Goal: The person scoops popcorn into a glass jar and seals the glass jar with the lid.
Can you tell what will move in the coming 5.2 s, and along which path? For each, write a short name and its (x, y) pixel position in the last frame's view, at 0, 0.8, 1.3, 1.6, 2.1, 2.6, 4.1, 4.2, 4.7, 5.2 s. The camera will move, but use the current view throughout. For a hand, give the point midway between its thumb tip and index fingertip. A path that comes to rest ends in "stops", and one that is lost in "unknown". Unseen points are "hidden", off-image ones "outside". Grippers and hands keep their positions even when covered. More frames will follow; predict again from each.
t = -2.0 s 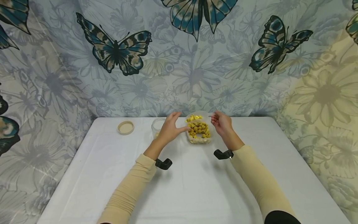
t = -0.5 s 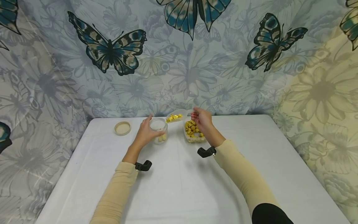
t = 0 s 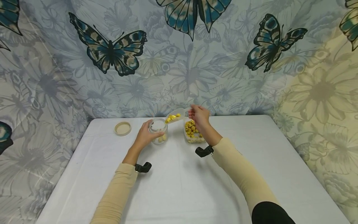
clear plastic scoop: (176, 116) (174, 115) (175, 115) (174, 115) (175, 115) (176, 114) (191, 109) (193, 109) (198, 108) (204, 110)
left hand: (162, 126) (162, 126) (162, 126) (162, 126) (162, 126) (162, 126) (178, 115) (180, 116) (189, 119) (193, 126)
right hand: (195, 105) (192, 102) (193, 103) (194, 103) (195, 105) (196, 104) (213, 99) (214, 99) (220, 97) (224, 99)

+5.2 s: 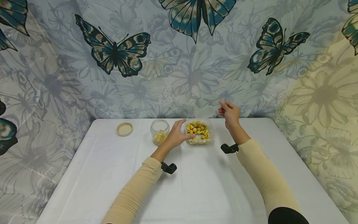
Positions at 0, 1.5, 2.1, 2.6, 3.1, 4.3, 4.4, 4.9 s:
clear plastic scoop: (206, 112) (203, 128) (200, 131) stops
right hand: (226, 101) (221, 116) (219, 124) (220, 127) (219, 126) (220, 127) (220, 127) (219, 122)

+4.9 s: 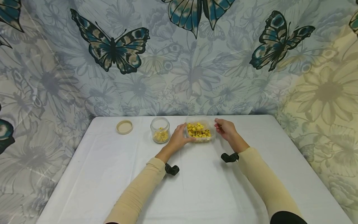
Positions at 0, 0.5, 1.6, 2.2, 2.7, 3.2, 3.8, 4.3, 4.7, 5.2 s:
right hand: (220, 120) (221, 121) (223, 121) (221, 122) (224, 123) (224, 123) (225, 121) (225, 121) (225, 119) (226, 115)

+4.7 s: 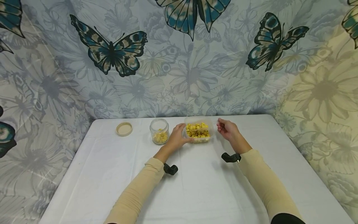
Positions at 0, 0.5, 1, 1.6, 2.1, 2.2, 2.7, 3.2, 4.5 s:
clear plastic scoop: (200, 126) (200, 122) (200, 118) (195, 115) (188, 114) (187, 115) (181, 116) (178, 117) (172, 113)
left hand: (195, 131) (194, 126) (193, 122) (187, 117) (177, 117) (175, 117) (168, 120) (163, 126) (163, 128)
right hand: (223, 119) (224, 115) (224, 111) (220, 107) (212, 107) (211, 107) (204, 108) (201, 110) (188, 100)

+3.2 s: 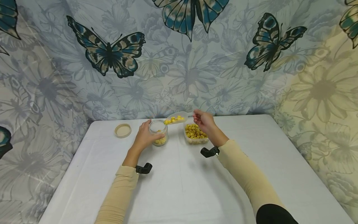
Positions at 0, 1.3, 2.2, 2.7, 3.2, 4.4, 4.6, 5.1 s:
clear plastic scoop: (177, 118) (171, 114) (169, 114) (169, 115) (171, 115) (174, 115) stops
right hand: (199, 110) (187, 100) (182, 99) (183, 101) (187, 101) (191, 101) (192, 101) (194, 100)

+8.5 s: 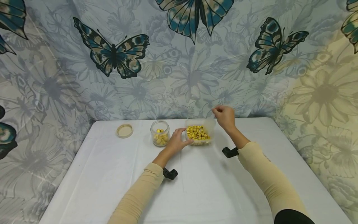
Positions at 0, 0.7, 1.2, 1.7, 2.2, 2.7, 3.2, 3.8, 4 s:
clear plastic scoop: (209, 124) (208, 127) (207, 128) (205, 131) (202, 133) stops
right hand: (218, 110) (211, 113) (213, 115) (221, 121) (221, 129) stops

